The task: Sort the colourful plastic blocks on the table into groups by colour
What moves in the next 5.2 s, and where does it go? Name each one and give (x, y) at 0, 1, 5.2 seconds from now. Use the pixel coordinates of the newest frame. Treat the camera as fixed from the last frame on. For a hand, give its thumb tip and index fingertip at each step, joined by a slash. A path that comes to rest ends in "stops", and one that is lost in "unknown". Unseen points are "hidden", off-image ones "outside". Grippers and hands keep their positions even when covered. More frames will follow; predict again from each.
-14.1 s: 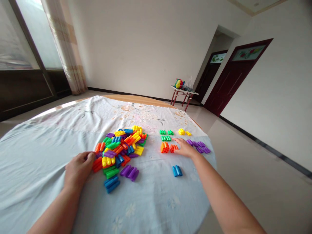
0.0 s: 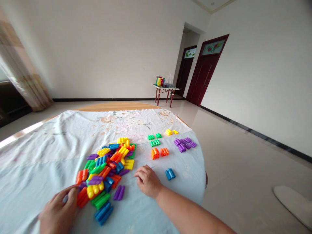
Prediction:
yellow studded block: (95, 189) hidden (181, 129)
right hand: (140, 178)/(134, 178) (82, 209)/(82, 189) (184, 131)/(179, 127)

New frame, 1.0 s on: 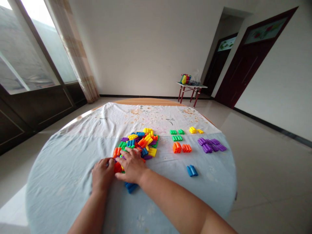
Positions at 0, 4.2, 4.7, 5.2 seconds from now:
right hand: (117, 173)/(117, 159) (210, 131)/(204, 126) (211, 129)/(204, 124) (180, 138)/(175, 135)

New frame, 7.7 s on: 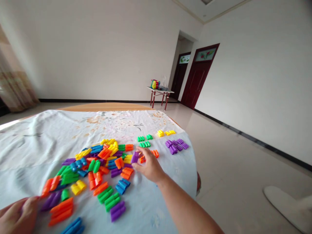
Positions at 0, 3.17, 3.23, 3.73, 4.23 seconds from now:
right hand: (134, 166)/(135, 148) (143, 160)/(137, 151) (146, 157)/(140, 148) (147, 157)/(142, 148) (143, 157)/(138, 148)

